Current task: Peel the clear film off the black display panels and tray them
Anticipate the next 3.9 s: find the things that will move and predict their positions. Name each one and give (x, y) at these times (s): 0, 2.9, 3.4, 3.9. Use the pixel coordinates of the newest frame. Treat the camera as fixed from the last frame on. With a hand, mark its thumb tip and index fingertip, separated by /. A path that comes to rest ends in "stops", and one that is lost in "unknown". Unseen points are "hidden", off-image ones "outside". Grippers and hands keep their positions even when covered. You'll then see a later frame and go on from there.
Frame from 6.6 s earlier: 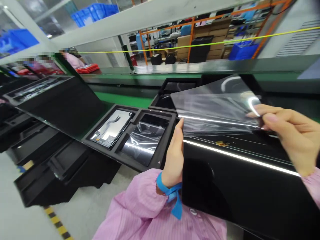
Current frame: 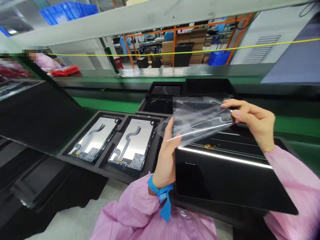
black display panel: (222, 160) (185, 160) (74, 140) (86, 139)
black foam tray: hidden (205, 164) (106, 150) (109, 144)
left hand: (180, 134)/(174, 117) (157, 171)/(154, 144) (16, 145)/(34, 144) (43, 133)/(44, 132)

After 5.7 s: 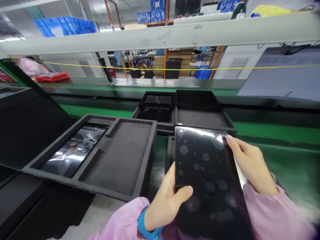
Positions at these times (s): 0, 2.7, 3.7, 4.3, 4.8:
black display panel: (207, 183) (198, 170) (189, 205) (209, 198) (189, 166)
clear film: hidden (191, 178) (175, 145) (170, 141) (168, 128)
left hand: (194, 187)/(189, 154) (176, 178)/(164, 149) (159, 159)/(160, 152) (153, 158)/(155, 146) unknown
right hand: (229, 138)/(222, 142) (226, 218)/(220, 210) (208, 140)/(221, 154) (201, 137)/(210, 148) (197, 130)/(194, 127)

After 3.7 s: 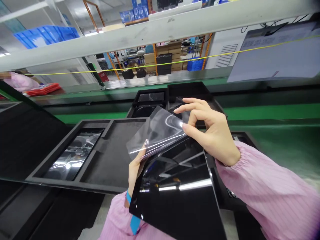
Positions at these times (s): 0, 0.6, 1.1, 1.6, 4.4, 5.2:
black display panel: (175, 183) (196, 172) (180, 151) (117, 147) (118, 152) (118, 152)
black display panel: hidden hidden hidden (187, 156) (189, 159) (180, 177)
clear film: (158, 133) (157, 131) (156, 121) (114, 144) hidden hidden
clear film: hidden hidden hidden hidden (180, 139) (160, 137)
left hand: (150, 150)/(151, 144) (144, 150)/(146, 139) unknown
right hand: (185, 124)/(196, 134) (183, 124)/(191, 132) (181, 118)/(179, 116) (183, 187)/(171, 180) (218, 171)/(191, 149) (180, 134)/(191, 141)

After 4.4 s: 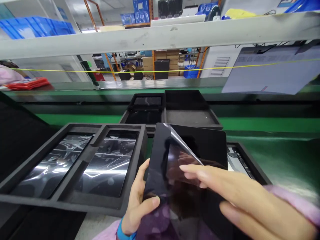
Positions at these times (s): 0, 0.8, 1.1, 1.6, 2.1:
black display panel: (187, 180) (179, 207) (178, 208) (194, 192) (189, 188)
clear film: (180, 160) (158, 160) (156, 162) (164, 142) (162, 141)
left hand: (159, 193)/(150, 159) (139, 168)/(142, 153) (147, 174)/(144, 161) (139, 167)/(138, 151) unknown
right hand: (223, 203)/(195, 181) (181, 156)/(195, 169) (184, 156)/(196, 170) (187, 137)/(194, 138) (178, 136)/(187, 133)

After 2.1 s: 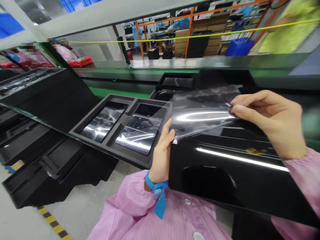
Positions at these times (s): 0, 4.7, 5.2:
black display panel: (230, 163) (107, 117) (107, 117)
black display panel: hidden (279, 132) (257, 140)

